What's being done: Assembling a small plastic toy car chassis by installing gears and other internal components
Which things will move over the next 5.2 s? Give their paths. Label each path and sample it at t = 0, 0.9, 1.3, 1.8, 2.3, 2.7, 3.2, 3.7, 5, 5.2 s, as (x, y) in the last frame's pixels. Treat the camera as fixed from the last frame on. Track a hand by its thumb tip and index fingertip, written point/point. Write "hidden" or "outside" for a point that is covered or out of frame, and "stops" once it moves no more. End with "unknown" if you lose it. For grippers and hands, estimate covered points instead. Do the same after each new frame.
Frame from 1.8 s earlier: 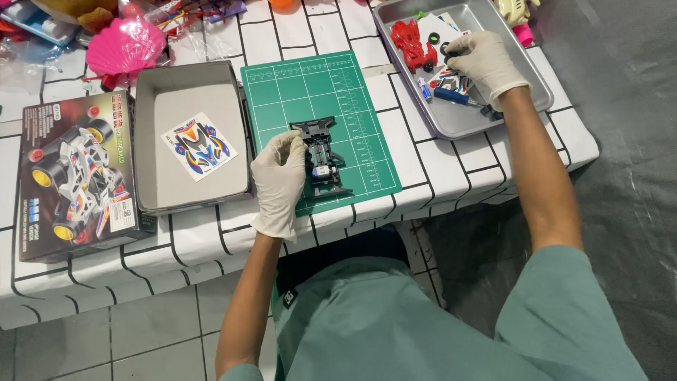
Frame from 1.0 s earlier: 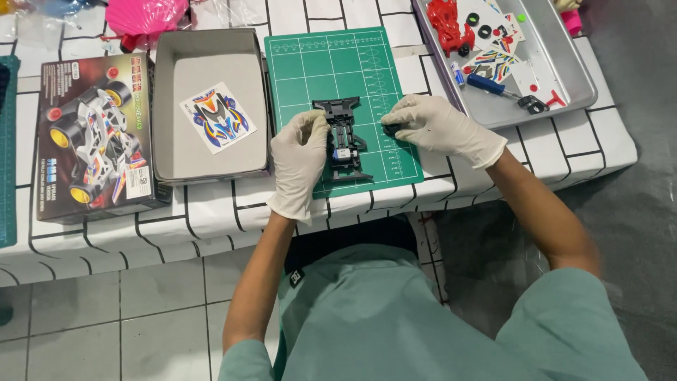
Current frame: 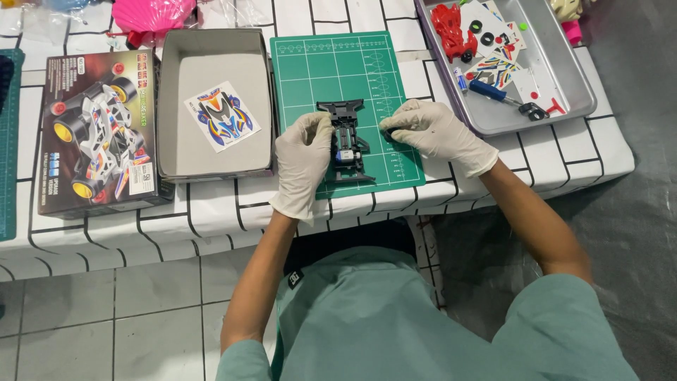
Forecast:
black toy wheel: (388, 133) (388, 132) (388, 134) (387, 133) (396, 125) (400, 120) (403, 114) stops
right hand: (391, 136)/(382, 120) (388, 135)/(380, 121) (388, 136)/(382, 127) (386, 136)/(380, 120) (386, 135)/(383, 117) (389, 124)/(385, 107) (389, 123)/(384, 102) (387, 121)/(389, 104) (389, 117)/(387, 103) (394, 117)/(393, 99)

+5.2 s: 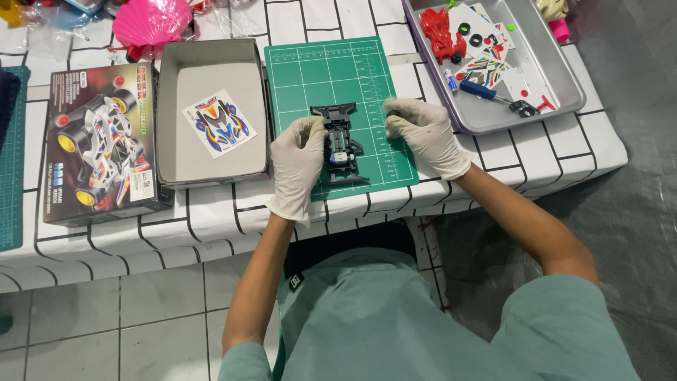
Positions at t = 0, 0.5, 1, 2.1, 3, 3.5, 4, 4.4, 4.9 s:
right hand: (385, 119)/(384, 102) (388, 116)/(382, 103) (390, 118)/(378, 104) (531, 65)/(519, 68) (538, 56)/(523, 50) (492, 49)/(489, 31) (467, 66)/(474, 57) (480, 43)/(483, 25) (455, 60)/(449, 52)

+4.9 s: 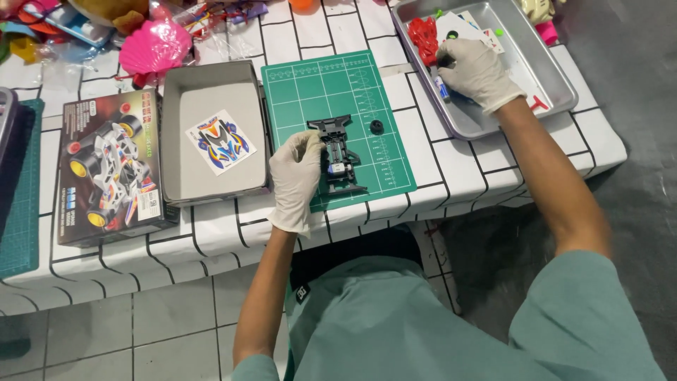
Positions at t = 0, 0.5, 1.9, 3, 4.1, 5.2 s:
black rubber tire: hidden hidden (354, 121) (355, 124) (384, 101) (361, 127)
small black wheel hub: (445, 61) (439, 59) (359, 114) (355, 121) hidden hidden
left hand: (317, 137)/(319, 132) (316, 137)/(319, 132) (353, 126)/(349, 110) (351, 127)/(353, 119) (331, 120)/(326, 101) (363, 133)/(357, 122)
right hand: (444, 67)/(437, 60) (441, 64)/(431, 51) (349, 121)/(349, 99) (353, 126)/(355, 105) (371, 102)/(381, 86) (353, 122)/(353, 112)

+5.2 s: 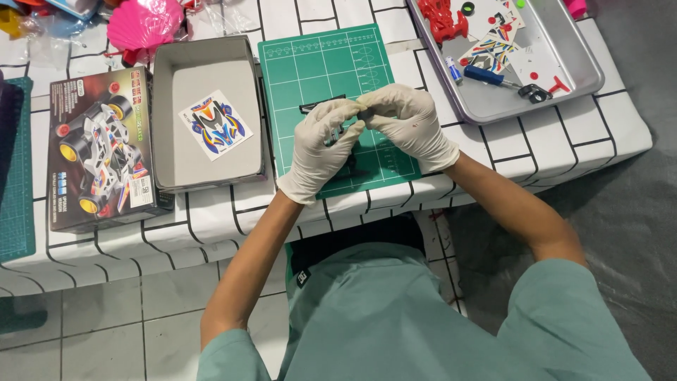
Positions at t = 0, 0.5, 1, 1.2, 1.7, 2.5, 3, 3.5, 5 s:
black rubber tire: (365, 112) (362, 113) (348, 98) (345, 95) (338, 90) (334, 87) (337, 89) (337, 88) hidden
left hand: (366, 120)/(359, 108) (360, 116)/(355, 106) (356, 102)/(347, 84) (347, 99)/(342, 80) (343, 99)/(332, 81) (337, 96)/(331, 78) (346, 90)/(338, 81) (347, 92)/(337, 80) (346, 113)/(358, 98)
right hand: (355, 108)/(355, 97) (359, 115)/(364, 102) (359, 108)/(355, 108) (382, 92)/(376, 90) (504, 61)/(506, 64) (374, 82)/(357, 80) (360, 98)/(347, 99) (361, 98)/(347, 101) (362, 96)/(356, 92)

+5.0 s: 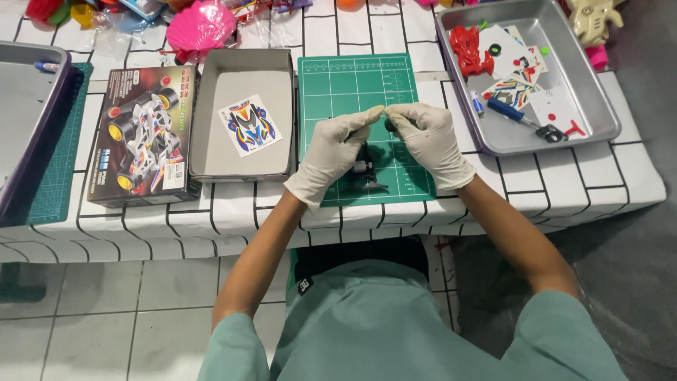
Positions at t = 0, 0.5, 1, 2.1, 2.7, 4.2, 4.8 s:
black rubber tire: hidden (424, 130) (397, 188) (387, 177) (380, 164) stops
thin metal axle: hidden (426, 110) (388, 169) (381, 158) (375, 149) stops
small lime green gear: (484, 24) (484, 24) (484, 24) (484, 24) (484, 24) hidden (367, 131)
left hand: (373, 127)/(386, 113) (365, 161)/(357, 137) (372, 166)/(359, 130) (371, 167)/(354, 128) (369, 170)/(355, 131) (372, 164)/(356, 129) (372, 164)/(355, 132)
right hand: (389, 113)/(384, 109) (418, 135)/(418, 113) (390, 187)/(387, 182) (382, 175)/(376, 167) (381, 159)/(382, 142) unknown

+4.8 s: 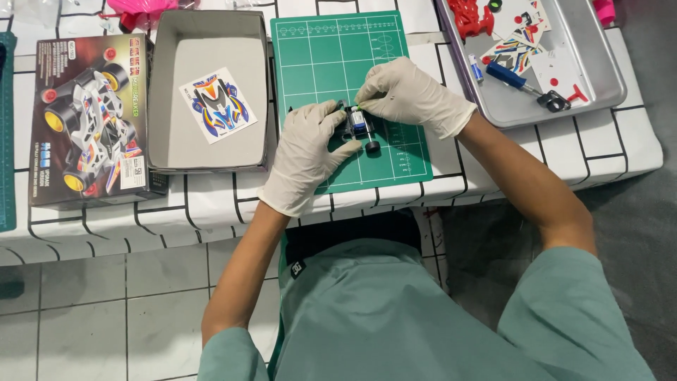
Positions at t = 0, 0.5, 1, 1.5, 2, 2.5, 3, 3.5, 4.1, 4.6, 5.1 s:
black rubber tire: (372, 148) (371, 150) (371, 148) (370, 148) (377, 147) (377, 141) (376, 143) (377, 142) (382, 129) stops
small lime green gear: (355, 108) (361, 107) (361, 107) (361, 107) (363, 108) (361, 103) (360, 104) hidden hidden (359, 89) hidden
left hand: (363, 145)/(342, 110) (359, 137)/(346, 104) (346, 128)/(358, 98) (347, 129)/(361, 102) (367, 149)/(362, 102) (364, 153)/(356, 101) (364, 154)/(354, 106) (366, 152)/(357, 106) (372, 127)/(365, 88) (382, 128)/(353, 77) (380, 131)/(363, 85)
right hand: (356, 105)/(358, 108) (380, 137)/(373, 122) (372, 145)/(369, 133) (375, 147)/(370, 136) (373, 146)/(371, 132) (372, 146)/(385, 139) (372, 147)/(382, 140) (373, 149)/(381, 142) (373, 137)/(383, 123) (374, 134)/(389, 114) (374, 132)/(385, 118)

